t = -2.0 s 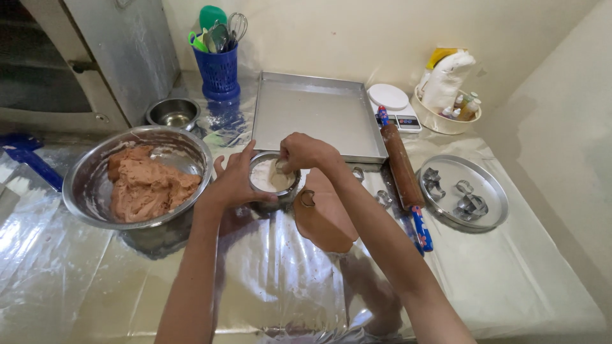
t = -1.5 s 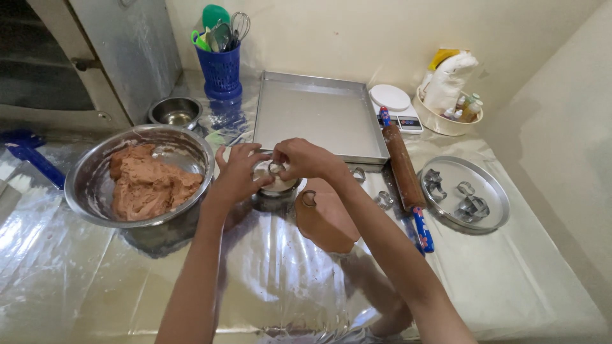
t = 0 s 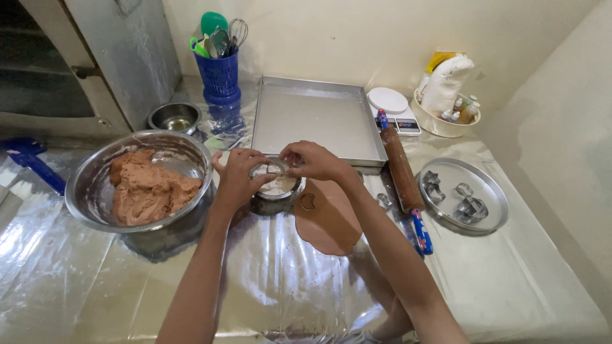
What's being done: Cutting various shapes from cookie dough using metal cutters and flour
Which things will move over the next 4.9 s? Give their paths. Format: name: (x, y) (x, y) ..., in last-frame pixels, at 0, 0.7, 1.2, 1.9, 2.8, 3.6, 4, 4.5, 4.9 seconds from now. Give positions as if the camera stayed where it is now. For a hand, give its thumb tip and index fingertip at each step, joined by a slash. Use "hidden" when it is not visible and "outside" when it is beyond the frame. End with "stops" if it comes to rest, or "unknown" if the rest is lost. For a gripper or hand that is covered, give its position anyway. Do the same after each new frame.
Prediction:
half-circle metal cookie cutter: (274, 168) (274, 170) (275, 168) (280, 168) (327, 184) (320, 190) stops
right hand: (287, 176)/(283, 159) (282, 174)/(278, 160) (282, 174)/(279, 162) (286, 172)/(283, 161) (331, 191)/(331, 178) (326, 197)/(325, 184) (324, 198)/(324, 184) stops

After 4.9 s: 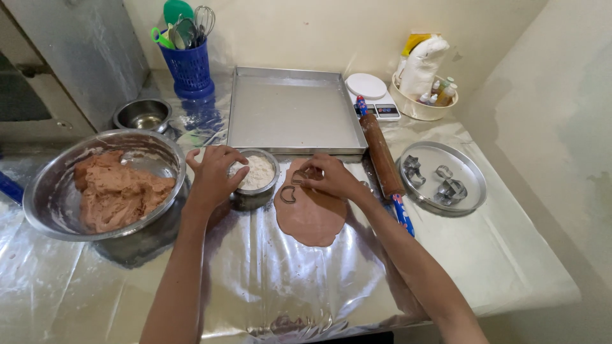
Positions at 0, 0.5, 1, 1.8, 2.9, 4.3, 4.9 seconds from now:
heart-shaped metal cookie cutter: hidden hidden hidden hidden (338, 170) (252, 177) (251, 169)
left hand: (247, 171)/(244, 165) (247, 171)/(244, 165) (249, 171)/(245, 155) (249, 171)/(243, 157) (248, 175)/(230, 145) (235, 159)/(229, 149) (235, 159)/(230, 151)
right hand: (303, 185)/(304, 171) (304, 179)/(300, 169) (302, 180)/(299, 171) (298, 181)/(299, 176) (345, 178)/(334, 163) (263, 185)/(257, 172) (261, 177)/(256, 164)

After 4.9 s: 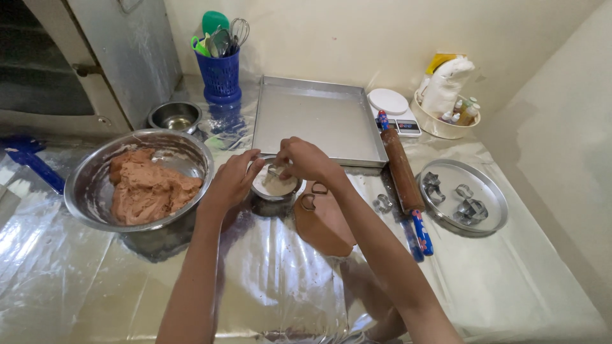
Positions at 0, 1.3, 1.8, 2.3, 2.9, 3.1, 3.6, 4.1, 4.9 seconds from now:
heart-shaped metal cookie cutter: (276, 170) (284, 165) (287, 166) (288, 168) (289, 166) (289, 165) (324, 175) (338, 192) (337, 195)
left hand: (262, 159)/(256, 152) (260, 172)/(262, 154) stops
right hand: (284, 180)/(280, 166) (289, 175)/(285, 161) (291, 178)/(288, 163) (292, 182)/(290, 168) (295, 181)/(293, 167) (295, 180)/(293, 166) (330, 189)/(328, 175) (343, 201)/(337, 188) (341, 208)/(337, 192)

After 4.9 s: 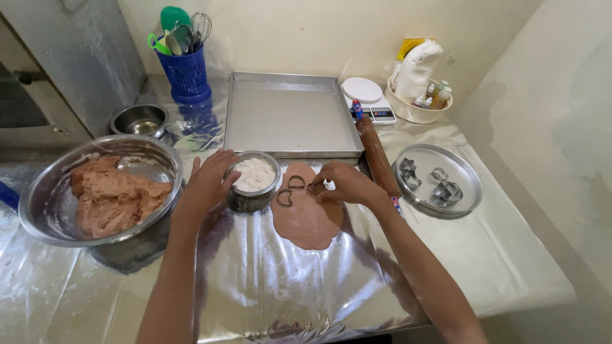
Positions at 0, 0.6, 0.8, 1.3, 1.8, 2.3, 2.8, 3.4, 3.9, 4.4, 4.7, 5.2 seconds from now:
flower-shaped metal cookie cutter: (359, 194) (359, 194) (359, 194) (359, 194) (359, 194) (359, 194) (359, 193) (326, 173) (259, 172) stops
left hand: (237, 174)/(236, 157) (240, 174)/(238, 157) (250, 173)/(247, 157) (253, 169)/(250, 153) (249, 167)/(247, 155) (243, 171)/(240, 158) (245, 174)/(239, 156) (253, 196)/(235, 151) (251, 204)/(231, 152) stops
right hand: (319, 202)/(314, 186) (319, 198)/(313, 185) (317, 201)/(311, 186) (316, 199)/(317, 188) (317, 199)/(317, 188) (337, 176)/(339, 174) (366, 199)/(355, 183) (326, 184)/(322, 167) (265, 183)/(251, 166) (267, 186)/(253, 174) (267, 184)/(255, 174) (265, 183)/(254, 170)

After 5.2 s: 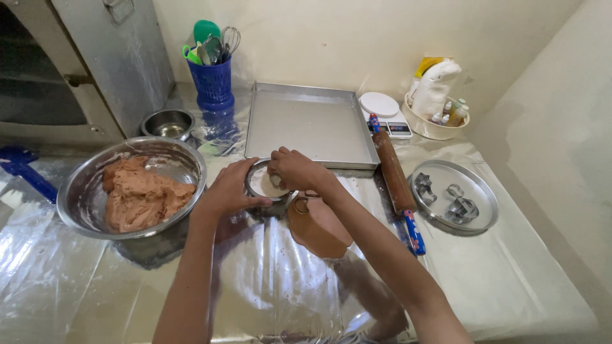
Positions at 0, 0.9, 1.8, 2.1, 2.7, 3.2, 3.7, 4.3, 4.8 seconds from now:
left hand: (270, 209)/(255, 157) (269, 195)/(259, 163) (266, 184)/(266, 172) (268, 182)/(265, 175) (259, 174)/(254, 172) (264, 178)/(259, 173) (279, 189)/(269, 174) (271, 180)/(258, 166) (273, 181)/(259, 168)
right hand: (283, 188)/(273, 175) (288, 178)/(282, 162) (278, 184)/(272, 164) (283, 179)/(274, 160) (280, 184)/(278, 185) (278, 178)/(282, 175) (279, 173)/(285, 171) (290, 172)/(286, 160) (287, 175)/(284, 159)

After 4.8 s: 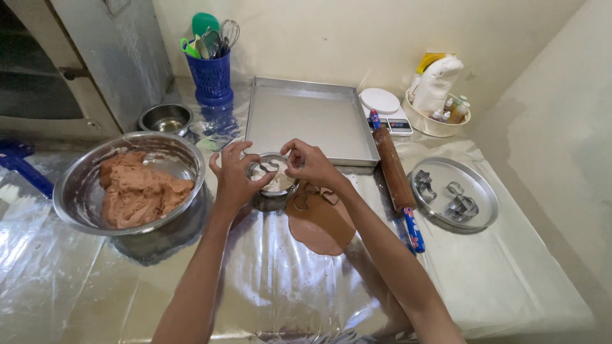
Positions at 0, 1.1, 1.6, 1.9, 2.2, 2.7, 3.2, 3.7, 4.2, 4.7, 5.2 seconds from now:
flower-shaped metal cookie cutter: (269, 166) (276, 172) (281, 170) (295, 169) (319, 185) (318, 201) stops
right hand: (287, 171)/(284, 155) (288, 181)/(284, 170) (286, 181)/(287, 173) (301, 176)/(296, 160) (322, 194)/(318, 168) (321, 212)/(316, 187) (321, 215)/(315, 188) (321, 213)/(315, 186) (320, 214)/(314, 187) (321, 213)/(316, 193) (321, 213)/(319, 200)

